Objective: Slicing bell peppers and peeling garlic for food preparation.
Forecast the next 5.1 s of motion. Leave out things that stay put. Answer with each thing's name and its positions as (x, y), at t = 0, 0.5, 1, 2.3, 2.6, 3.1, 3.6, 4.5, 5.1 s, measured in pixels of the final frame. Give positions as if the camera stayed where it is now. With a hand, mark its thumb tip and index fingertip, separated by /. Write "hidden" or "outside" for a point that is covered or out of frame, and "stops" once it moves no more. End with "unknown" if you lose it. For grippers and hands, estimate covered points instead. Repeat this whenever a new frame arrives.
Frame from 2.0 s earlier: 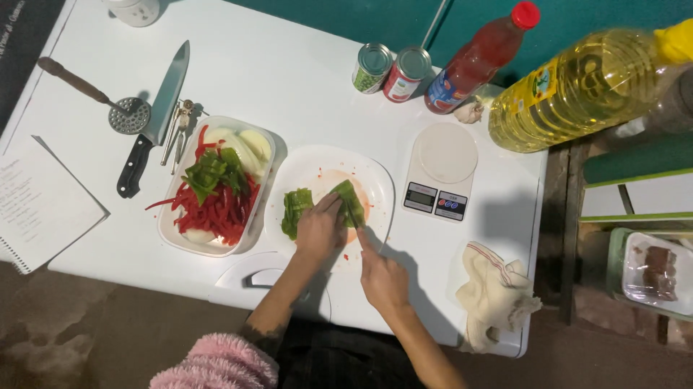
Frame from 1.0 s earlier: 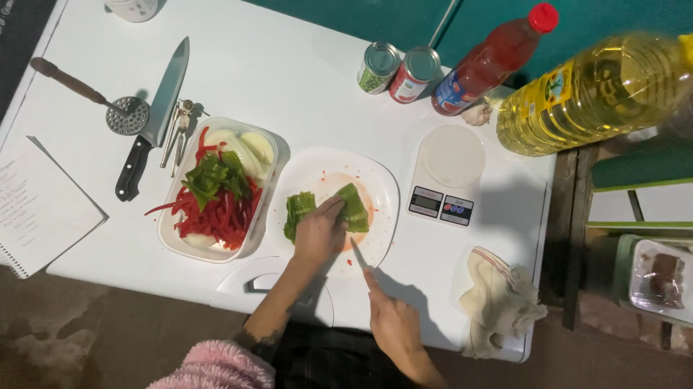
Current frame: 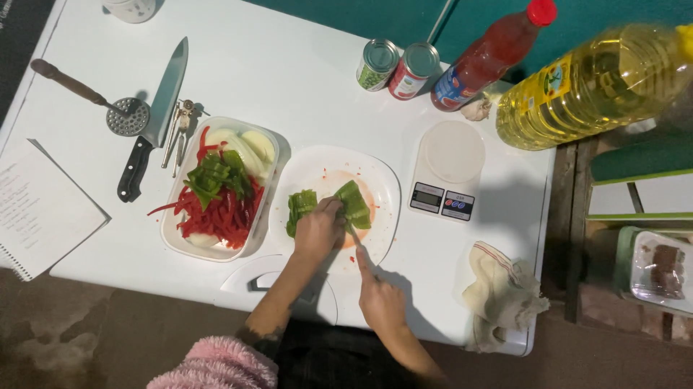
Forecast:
small black-handled knife: (358, 245) (352, 230) (340, 205) (345, 227) (360, 260) (347, 224) (340, 218) (359, 248) (355, 240)
left hand: (341, 221)/(340, 207) (339, 223)/(337, 210) (334, 218)/(337, 207) (334, 222)/(334, 211) (336, 219)/(334, 212) (332, 222)/(334, 210) (333, 219)/(333, 211) (332, 230)/(333, 220) (334, 225)/(335, 217)
right hand: (372, 284)/(364, 248) (360, 256)/(356, 227) (350, 240)/(345, 211) (360, 253)/(350, 226) (376, 294)/(367, 263) (356, 254)/(350, 226) (357, 253)/(345, 221) (365, 276)/(361, 251) (364, 268)/(362, 241)

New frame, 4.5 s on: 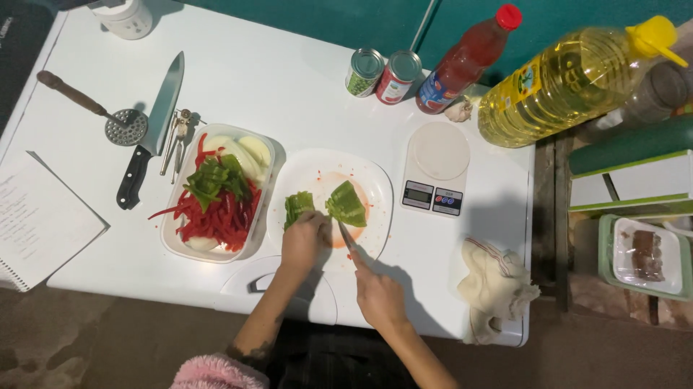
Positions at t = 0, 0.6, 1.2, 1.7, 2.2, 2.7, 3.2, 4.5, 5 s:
small black-handled knife: (352, 247) (348, 240) (346, 235) (346, 229) (370, 206) (353, 221) (336, 215) (265, 167) (363, 219)
bunch of green bell pepper slices: (331, 207) (334, 204) (332, 208) (327, 202) (320, 210) (299, 214) (282, 209) (185, 184) (166, 188)
few thin green pepper strips: hidden hidden hidden hidden hidden hidden hidden (302, 242) (306, 228)
left hand: (325, 231)/(325, 221) (327, 225)/(327, 218) (323, 227)/(326, 220) (323, 225)/(324, 221) (306, 223)/(304, 206) (306, 219)/(278, 192) (313, 216)/(281, 193) (220, 189)/(205, 165) (311, 235)/(296, 193)
right hand: (359, 275)/(354, 250) (357, 266)/(354, 240) (362, 262)/(351, 237) (371, 258)/(352, 232) (376, 238)/(371, 214) (360, 238)/(356, 213) (350, 216)/(343, 212) (285, 174)/(276, 166) (383, 222)/(373, 217)

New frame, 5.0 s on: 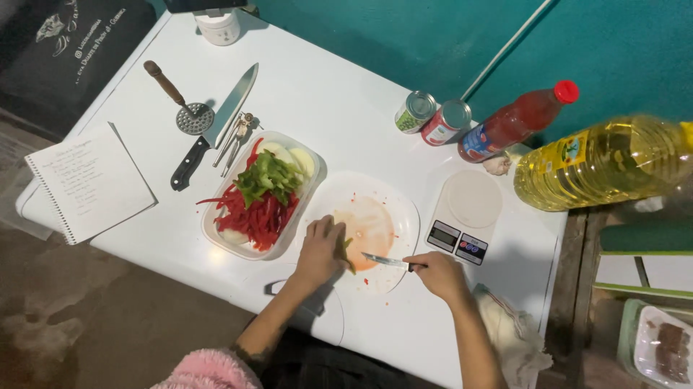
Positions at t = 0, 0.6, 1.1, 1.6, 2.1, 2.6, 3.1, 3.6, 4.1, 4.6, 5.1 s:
small black-handled knife: (396, 263) (371, 249) (339, 216) (379, 228) (384, 265) (340, 250) (411, 265) (411, 276) (441, 282) (448, 290) (448, 290)
few thin green pepper strips: (348, 257) (341, 249) (265, 207) (256, 229) (269, 248) stops
garlic bulb: (497, 164) (497, 164) (497, 164) (497, 164) (497, 164) (497, 164) (497, 164) (497, 164) (497, 164) (497, 164) (558, 201)
left hand: (346, 268)/(342, 225) (336, 255)/(341, 238) (287, 208)/(284, 185) (275, 243)/(272, 219) (345, 258)/(355, 235) (298, 262)/(300, 225) (333, 271)/(338, 249) (362, 280)/(368, 260) (396, 293)/(399, 259) (421, 290)/(409, 275) (411, 283)/(403, 265)
right hand: (415, 269)/(406, 263) (387, 248)/(375, 244) (365, 221)/(351, 207) (395, 238)/(387, 224) (396, 267)/(387, 258) (358, 252)/(344, 239) (417, 293)/(417, 269) (414, 293)/(414, 275) (429, 306)/(429, 289) (492, 270)/(491, 259) (533, 206)/(538, 200)

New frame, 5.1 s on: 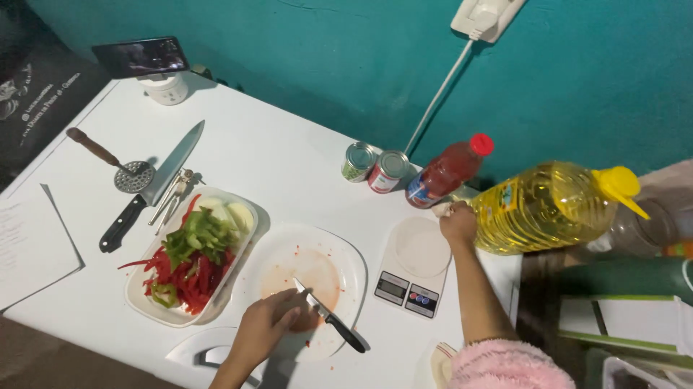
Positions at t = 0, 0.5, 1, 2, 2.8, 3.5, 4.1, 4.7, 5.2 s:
garlic bulb: (445, 211) (450, 219) (310, 315) (309, 352) (316, 369) (320, 367) (308, 363) (306, 371) (340, 352)
left hand: (296, 312)/(293, 292) (313, 309)/(310, 287) (315, 302)/(322, 289) (321, 359)/(318, 336) (319, 357)/(323, 349) (305, 350)/(322, 348) (294, 343)/(315, 343) (297, 345)/(320, 345) (329, 333)/(350, 334)
right hand: (448, 213)/(452, 206) (447, 225)/(457, 222) (326, 330)/(326, 318) (334, 348)/(331, 339) (329, 362)/(330, 368) (345, 352)/(334, 349) (332, 366)/(335, 370) (309, 378)/(323, 368) (402, 349)/(383, 360)

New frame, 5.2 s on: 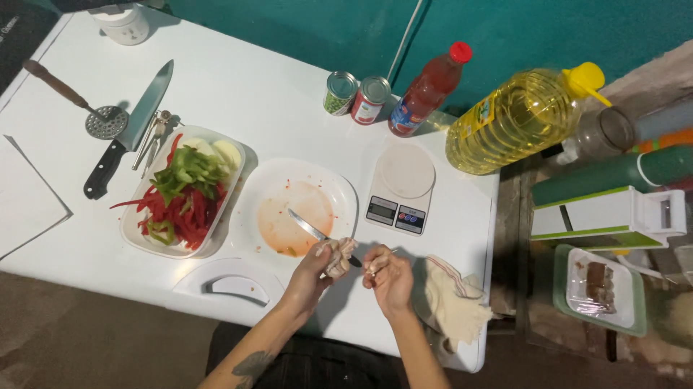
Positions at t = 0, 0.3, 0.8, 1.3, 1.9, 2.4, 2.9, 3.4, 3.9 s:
small black-handled knife: (322, 237) (322, 237) (322, 237) (322, 237) (322, 237) (297, 224) (333, 243) (449, 335) (592, 371)
garlic bulb: (339, 257) (377, 242) (379, 207) (408, 125) (417, 124) (417, 124) (417, 124) (417, 124) hidden
garlic clove: (377, 265) (404, 257) hidden hidden hidden (280, 266) (274, 290) (410, 319) (575, 371)
left hand: (327, 244)/(348, 245) (360, 232)/(373, 236) (361, 191)/(373, 201) (347, 151)/(355, 153) (291, 201)/(306, 201) (271, 241)/(290, 241) (262, 270)/(279, 267) (409, 317)/(420, 299) (569, 353)/(570, 359)
right hand: (397, 254)/(380, 266) (398, 253)/(395, 256) (373, 221)/(385, 192) (410, 131)/(421, 118) (366, 148)/(366, 153) (298, 225)/(293, 224) (325, 261)/(336, 256) (455, 337)/(442, 340) (597, 380)/(597, 365)

